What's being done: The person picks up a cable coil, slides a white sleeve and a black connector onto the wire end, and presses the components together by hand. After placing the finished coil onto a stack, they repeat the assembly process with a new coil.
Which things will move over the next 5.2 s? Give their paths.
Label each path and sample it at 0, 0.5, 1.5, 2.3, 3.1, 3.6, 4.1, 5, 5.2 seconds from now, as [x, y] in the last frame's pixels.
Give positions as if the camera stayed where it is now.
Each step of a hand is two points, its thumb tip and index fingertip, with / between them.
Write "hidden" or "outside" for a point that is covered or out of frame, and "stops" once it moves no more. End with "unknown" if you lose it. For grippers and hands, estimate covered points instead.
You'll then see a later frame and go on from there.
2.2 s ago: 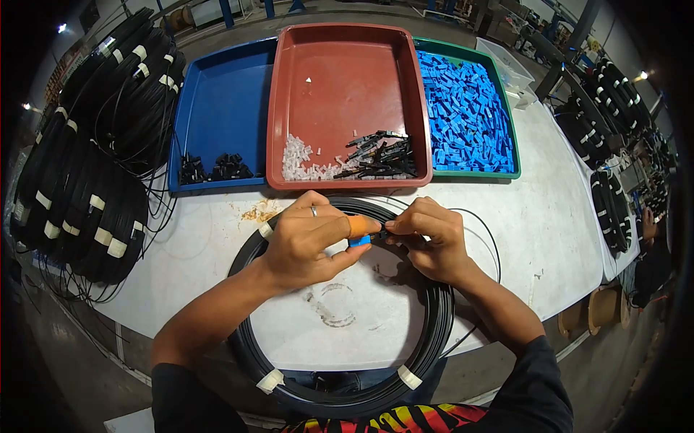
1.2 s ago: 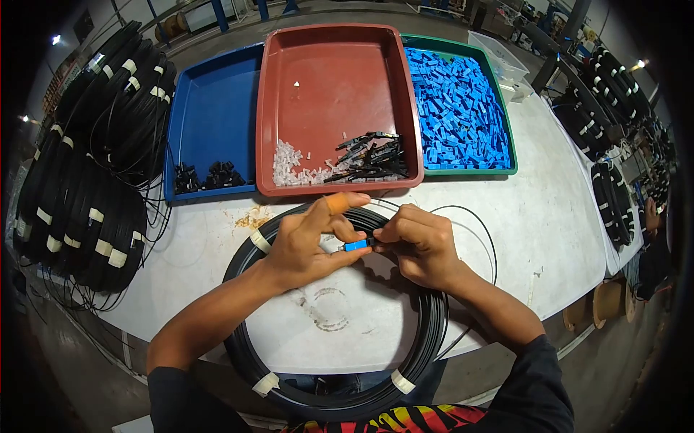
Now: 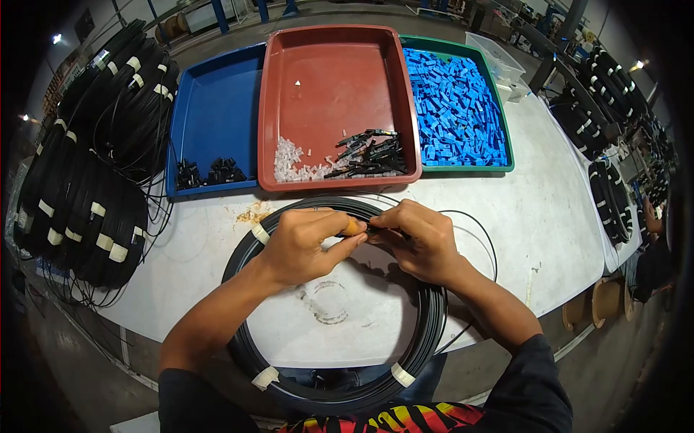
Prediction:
blue and black cable connector: [363, 233] [367, 237] [368, 237] [368, 237] [367, 237] [368, 236] [368, 236] [337, 220] [333, 223]
left hand: [361, 241]/[357, 231] [361, 250]/[356, 250] [360, 250]/[358, 247] [361, 249]/[360, 248] [358, 248]/[358, 246] [360, 248]/[359, 247] [355, 245]/[355, 247] [328, 231]/[318, 231] [328, 232]/[319, 228]
right hand: [377, 237]/[378, 223] [384, 245]/[373, 232] [381, 245]/[375, 232] [378, 245]/[376, 232] [377, 241]/[376, 230] [377, 244]/[375, 232] [382, 243]/[376, 231] [354, 234]/[352, 222] [351, 221]/[348, 220]

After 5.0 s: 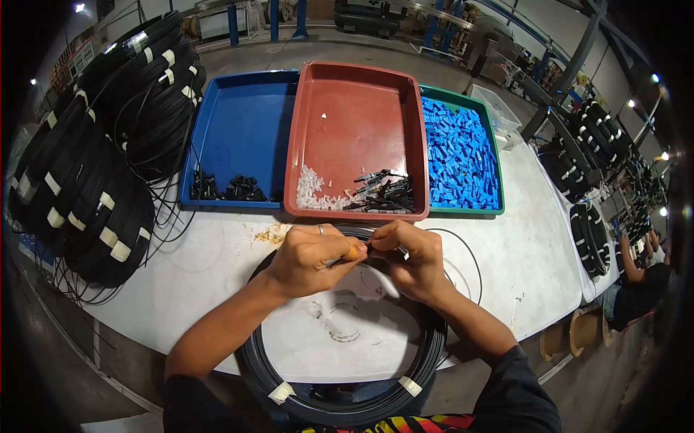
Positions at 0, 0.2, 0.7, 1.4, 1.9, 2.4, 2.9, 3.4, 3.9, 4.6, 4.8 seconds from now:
blue and black cable connector: [368, 248] [366, 250] [374, 259] stops
left hand: [359, 257]/[353, 256] [360, 257]/[354, 253] [366, 265]/[360, 260] [366, 269]/[365, 267] [367, 267]/[364, 267] [364, 270]/[364, 268] [364, 265]/[367, 257] [363, 270]/[364, 271] stops
right hand: [378, 261]/[381, 250] [379, 249]/[382, 248] [385, 264]/[386, 260] [381, 261]/[387, 259] [387, 269]/[386, 261] [388, 273]/[385, 263] [391, 265]/[388, 256] [387, 272]/[387, 263] [387, 273]/[385, 259] [395, 265]/[390, 259] [390, 270]/[387, 260]

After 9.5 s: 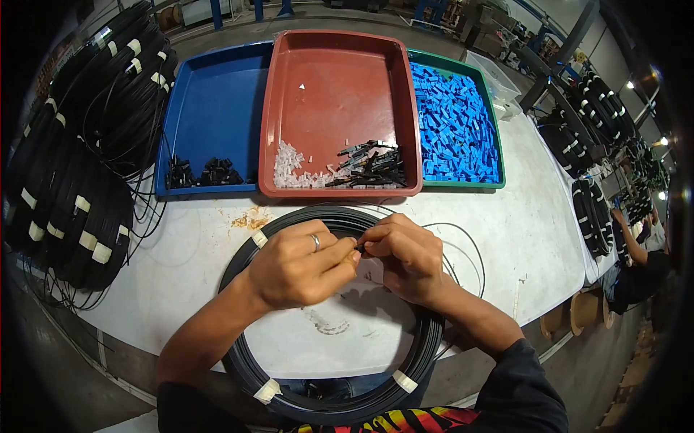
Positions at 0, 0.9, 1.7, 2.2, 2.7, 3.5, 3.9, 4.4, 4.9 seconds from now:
left hand: [349, 257]/[337, 263] [348, 259]/[342, 264] [352, 260]/[338, 265] [351, 257]/[347, 252] [351, 260]/[333, 268] [356, 258]/[351, 250] [355, 259]/[351, 262] [345, 255]/[353, 248] [350, 249]/[335, 166]
right hand: [379, 257]/[376, 249] [377, 260]/[376, 252] [382, 257]/[377, 251] [377, 254]/[379, 247] [383, 257]/[379, 249] [375, 256]/[381, 242] [382, 259]/[381, 253] [378, 251]/[379, 243] [369, 237]/[408, 209]

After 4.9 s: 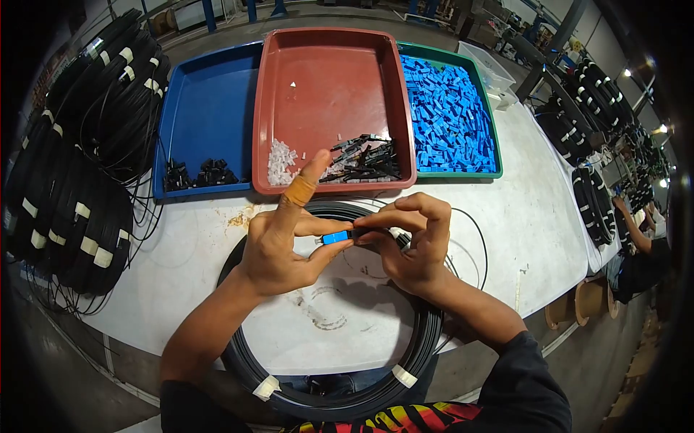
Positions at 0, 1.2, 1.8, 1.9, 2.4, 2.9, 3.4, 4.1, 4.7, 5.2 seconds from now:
black cable coil with tape bands: [332, 311] [332, 311] [332, 314] [331, 311] [327, 312] [301, 327] [321, 367] [366, 347] [358, 332] [356, 333]
blue and black cable connector: [339, 236] [334, 229] [337, 226] [335, 218] [342, 200] [358, 186] [509, 285] [513, 368] [496, 348] [490, 357]
left hand: [342, 243]/[320, 159] [342, 246]/[333, 172] [254, 265]/[237, 206] [210, 316]/[183, 281] [247, 402]/[228, 369] [224, 418]/[229, 384] [211, 432]/[143, 404] [315, 428]/outside [323, 394]/[334, 429] outside/[288, 406]
right hand: [361, 230]/[398, 200] [363, 232]/[365, 214] [369, 220]/[372, 209] [365, 228]/[372, 211] [362, 240]/[361, 202] [357, 261]/[355, 218] [406, 249]/[432, 203] [479, 317]/[473, 273] [496, 336]/[481, 272] [410, 252]/[412, 211]

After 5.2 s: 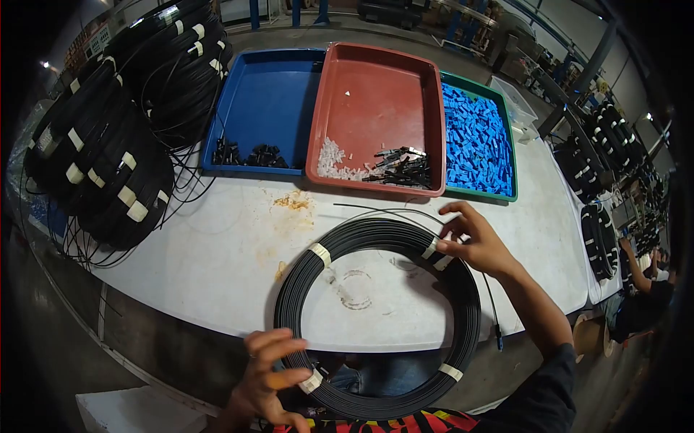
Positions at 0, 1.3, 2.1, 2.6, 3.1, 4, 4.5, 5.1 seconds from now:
black cable coil with tape bands: [377, 317] [377, 317] [368, 315] [364, 310] stops
blue and black cable connector: [499, 337] [499, 337] [492, 352] hidden hidden hidden hidden hidden
small black connector cap: hidden hidden hidden hidden hidden hidden [247, 144] [395, 202]
left hand: [327, 418]/[312, 370] [312, 355]/[310, 319] [287, 319]/[309, 308] [256, 209]/[260, 202] [226, 141]/[236, 134] [231, 149]/[232, 145] [241, 150]/[242, 143] [390, 205]/[391, 194]
right hand: [435, 247]/[440, 214] [456, 227]/[456, 216] [390, 185]/[391, 191] [381, 217]/[382, 219] [379, 222]/[379, 220] [378, 222]/[377, 220] [378, 219]/[378, 218] [425, 214]/[425, 214]

